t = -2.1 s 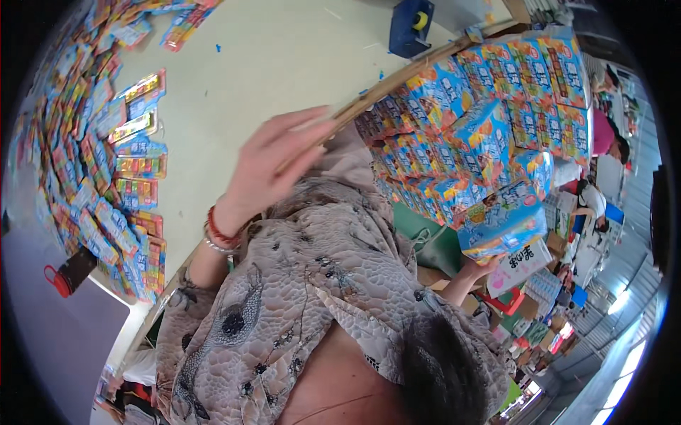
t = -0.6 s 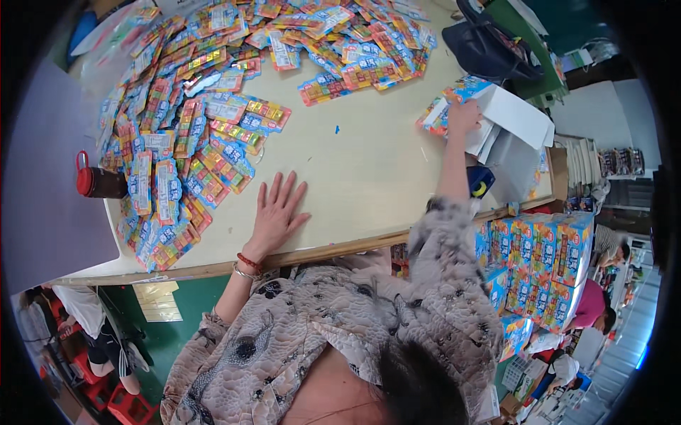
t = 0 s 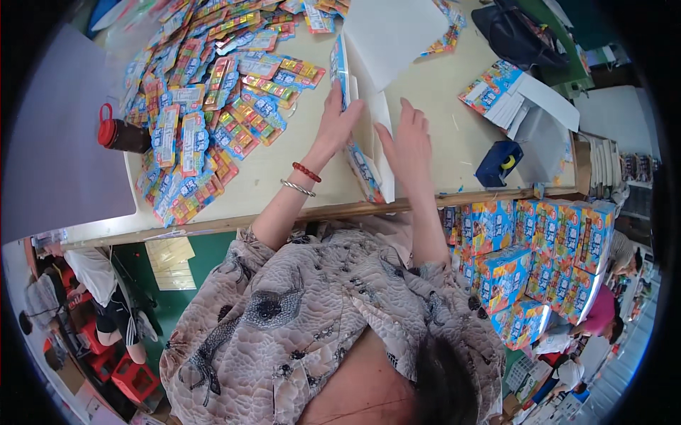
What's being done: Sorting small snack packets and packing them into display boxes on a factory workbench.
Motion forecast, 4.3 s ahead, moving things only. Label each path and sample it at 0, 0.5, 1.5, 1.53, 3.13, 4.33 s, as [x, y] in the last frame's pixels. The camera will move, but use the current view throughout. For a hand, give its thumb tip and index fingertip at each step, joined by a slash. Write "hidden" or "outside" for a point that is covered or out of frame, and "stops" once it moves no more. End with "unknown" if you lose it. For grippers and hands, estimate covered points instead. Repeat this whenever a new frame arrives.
folding display box with white interior: [365, 122] [382, 117] [346, 99] [343, 99] [356, 92] [423, 123]
clear plastic liner sheet: [543, 147] [543, 147] [543, 147] [549, 143] [350, 74] hidden
left hand: [359, 100]/[333, 79] [315, 89]/[333, 60] [355, 128]/[351, 99] [353, 131]/[351, 101] [344, 144]/[345, 117] [272, 80]/[267, 58]
right hand: [385, 122]/[396, 112] [425, 110]/[439, 102] [533, 161]/[538, 155] [533, 162]/[537, 157] [392, 27]/[388, 17] [441, 115]/[435, 97]

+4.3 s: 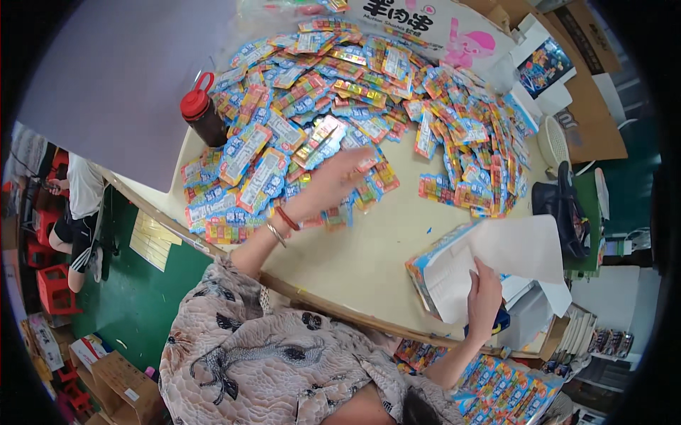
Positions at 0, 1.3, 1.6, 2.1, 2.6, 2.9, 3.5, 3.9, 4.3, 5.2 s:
stack of colorful snack packets: hidden hidden hidden hidden hidden hidden [411, 187] [385, 191] [386, 195] [357, 226]
left hand: [367, 177]/[374, 153] [287, 45]/[283, 46] [306, 53]/[308, 54] [328, 151]/[313, 137] [337, 187]/[319, 144] [337, 184]/[317, 143] [303, 162]/[291, 142] [313, 191]/[310, 173] [308, 177]/[302, 155] [332, 232]/[336, 204]
right hand: [470, 277]/[474, 261] [323, 45]/[330, 34] [329, 58]/[335, 43] [368, 152]/[372, 135] [365, 147]/[340, 117] [378, 148]/[363, 109] [414, 170]/[426, 174] [406, 188]/[404, 196] [395, 197]/[397, 194] [368, 232]/[369, 225]

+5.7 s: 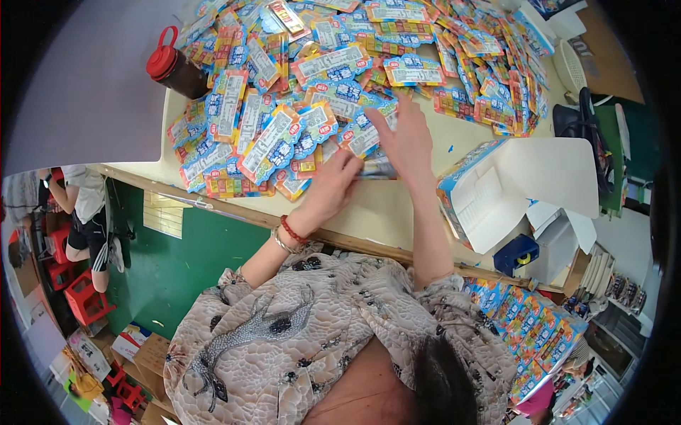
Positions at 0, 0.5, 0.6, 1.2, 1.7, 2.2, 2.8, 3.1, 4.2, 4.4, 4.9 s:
stack of colorful snack packets: [372, 167] [374, 169] [374, 171] [372, 183] [370, 176] [358, 154] [376, 157] [396, 194] [349, 193] [356, 200] [359, 190]
left hand: [352, 182]/[357, 162] [351, 185]/[351, 167] [352, 187]/[352, 170] [349, 195]/[351, 180] [353, 193]/[352, 175] [346, 181]/[334, 159] [367, 187]/[357, 153] [381, 216]/[382, 184] [333, 216]/[332, 187] [330, 213]/[328, 182] [335, 212]/[346, 175]
right hand: [371, 118]/[389, 100] [389, 143]/[396, 118] [378, 137]/[386, 121] [378, 130]/[383, 108] [362, 140]/[377, 127] [409, 170]/[425, 158] [380, 169]/[383, 167] [289, 187]/[264, 182] [327, 97]/[305, 84] [367, 163]/[356, 144] [379, 122]/[367, 95]

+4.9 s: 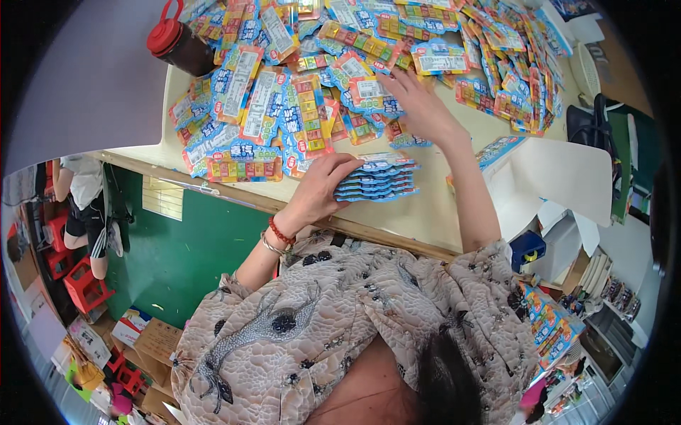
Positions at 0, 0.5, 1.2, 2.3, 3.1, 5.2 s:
stack of colorful snack packets: [376, 178] [374, 179] [383, 171] [384, 190] [384, 185] [384, 183]
left hand: [349, 200]/[363, 162] [351, 199]/[348, 151] [364, 189]/[379, 136] [363, 205]/[376, 164] [365, 208]/[361, 144] [363, 209]/[351, 131]
right hand: [398, 109]/[388, 79] [376, 108]/[369, 73] [390, 136]/[390, 133] [343, 29]/[323, 13] [423, 159]/[420, 150] [420, 181]/[425, 160]

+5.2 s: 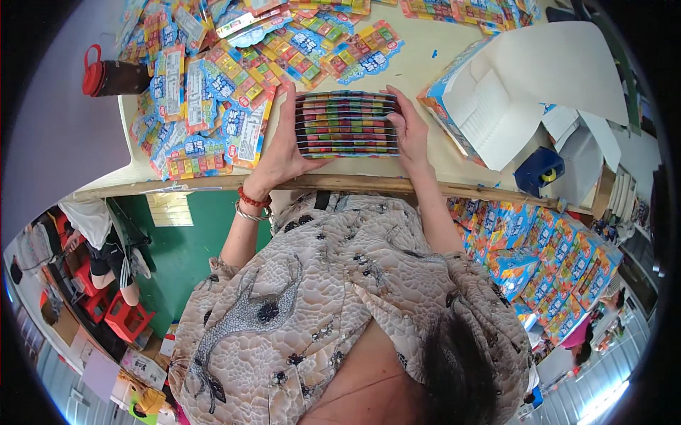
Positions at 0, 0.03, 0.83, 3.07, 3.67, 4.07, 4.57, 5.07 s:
folding display box with white interior: [484, 106] [484, 106] [484, 106] [484, 106] [491, 84] [503, 37] [498, 33] [498, 33]
stack of colorful snack packets: [347, 124] [347, 124] [401, 138] [486, 129] [479, 111] [495, 59] [491, 45] [491, 45]
left hand: [333, 159]/[288, 83] [333, 159]/[289, 83] [370, 170]/[361, 75] [460, 126]/[490, 99] [454, 92]/[501, 86] [474, 52]/[506, 33] [185, 121]/[149, 118] [216, 105]/[179, 109]
right hand: [388, 112]/[389, 88] [388, 111]/[389, 88] [478, 143]/[482, 103] [492, 153]/[503, 144] [517, 120]/[523, 109] [531, 58]/[540, 58] [286, 156]/[254, 129] [276, 138]/[244, 125]

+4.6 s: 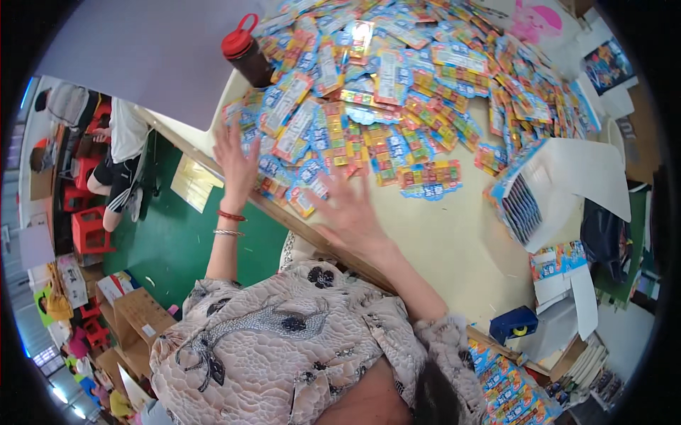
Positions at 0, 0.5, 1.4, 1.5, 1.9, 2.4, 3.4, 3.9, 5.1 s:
stack of colorful snack packets: hidden [241, 113] [266, 124] [267, 130] [234, 137] [305, 96] [329, 194] [331, 208] [325, 209]
left hand: [266, 141]/[243, 117] [293, 146]/[265, 127] [270, 138]/[254, 128] [271, 145]/[256, 131] [236, 155]/[233, 141] [311, 109]/[301, 115] [311, 197]/[307, 175] [305, 215]/[313, 199] [309, 214]/[299, 176]
right hand: [322, 221]/[315, 189] [321, 202]/[306, 177] [383, 157]/[393, 126] [386, 160]/[398, 130] [374, 167]/[401, 130] [378, 166]/[401, 139] [357, 191]/[353, 186] [365, 153]/[335, 138] [334, 193]/[340, 173]

